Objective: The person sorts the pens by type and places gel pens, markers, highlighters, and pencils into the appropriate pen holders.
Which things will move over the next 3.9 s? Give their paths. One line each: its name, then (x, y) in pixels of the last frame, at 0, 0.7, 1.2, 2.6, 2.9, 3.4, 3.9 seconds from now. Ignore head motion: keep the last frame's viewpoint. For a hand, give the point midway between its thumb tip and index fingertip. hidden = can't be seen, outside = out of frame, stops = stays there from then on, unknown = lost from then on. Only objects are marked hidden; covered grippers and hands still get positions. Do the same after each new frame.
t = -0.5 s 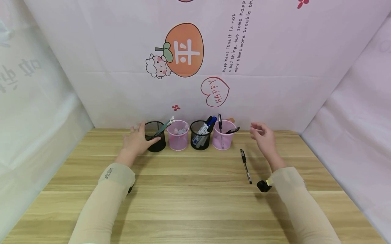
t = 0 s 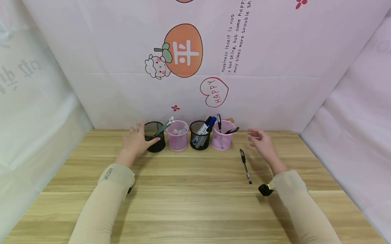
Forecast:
black gel pen: (246, 166) (246, 166) (246, 166) (246, 166) (246, 165) (249, 155) (252, 142)
right hand: (252, 133) (250, 142) (248, 147) (244, 156) (245, 153) (249, 143) (255, 129)

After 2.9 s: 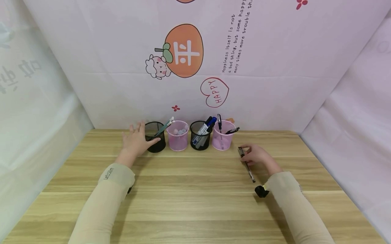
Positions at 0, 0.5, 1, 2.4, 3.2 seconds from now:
black gel pen: (247, 165) (249, 155) (252, 142) (254, 114) hidden
right hand: (245, 154) (249, 143) (255, 129) (264, 108) unknown

